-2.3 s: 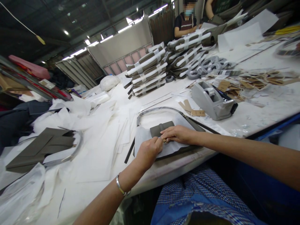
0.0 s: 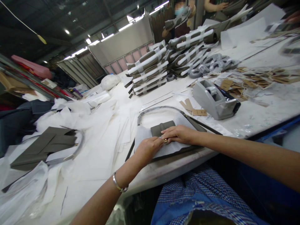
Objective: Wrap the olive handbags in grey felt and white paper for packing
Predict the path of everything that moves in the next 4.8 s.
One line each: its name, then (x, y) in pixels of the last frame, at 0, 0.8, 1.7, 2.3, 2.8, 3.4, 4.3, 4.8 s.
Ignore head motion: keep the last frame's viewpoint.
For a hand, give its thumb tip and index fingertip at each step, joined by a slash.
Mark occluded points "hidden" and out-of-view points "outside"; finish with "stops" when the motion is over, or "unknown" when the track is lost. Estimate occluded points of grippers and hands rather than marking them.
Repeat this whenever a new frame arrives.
left hand: (162, 144)/(164, 143) (163, 140)/(162, 141) (165, 139)/(163, 139) (168, 150)/(171, 147) (171, 156)/(173, 150) (172, 159)/(173, 152) (167, 157)/(171, 149) unknown
right hand: (167, 140)/(161, 141) (167, 141)/(163, 143) (168, 142)/(162, 143) (167, 140)/(163, 142) (168, 144)/(168, 143) (168, 143)/(169, 144) (179, 125)/(177, 125) (276, 182)/(253, 174)

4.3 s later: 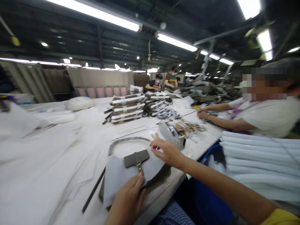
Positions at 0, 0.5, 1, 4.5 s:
right hand: (155, 150)/(153, 150) (210, 191)/(200, 190) (154, 167)/(143, 168) (139, 145)/(135, 140)

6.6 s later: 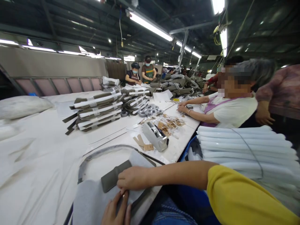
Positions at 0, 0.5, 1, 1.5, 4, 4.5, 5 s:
white foam tube: hidden hidden hidden hidden (225, 164) (216, 157) (212, 158)
left hand: (126, 206)/(129, 192) (126, 209)/(129, 192) (122, 212)/(129, 194) (127, 208)/(130, 190) unknown
right hand: (121, 189)/(123, 187) (135, 190)/(129, 178) (157, 166)/(151, 161) (242, 170)/(234, 164) (253, 158)/(251, 148) (232, 158)/(220, 154) (231, 161)/(212, 153)

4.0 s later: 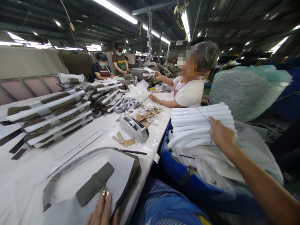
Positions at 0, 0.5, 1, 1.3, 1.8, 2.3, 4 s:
white foam tube: (195, 137) (188, 134) (183, 136) (170, 164) (121, 208) (121, 204) hidden
right hand: (212, 127)/(210, 119) (198, 131)/(190, 130) (196, 134)/(183, 132) (184, 158)/(174, 153) (137, 185)/(128, 189) (134, 186)/(126, 188) (134, 176)/(123, 181)

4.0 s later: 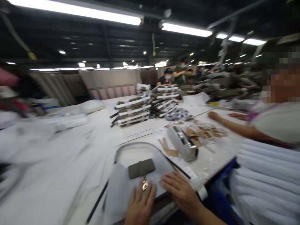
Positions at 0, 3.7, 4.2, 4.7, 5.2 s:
right hand: (170, 189)/(159, 185) (112, 168)/(110, 169) unknown

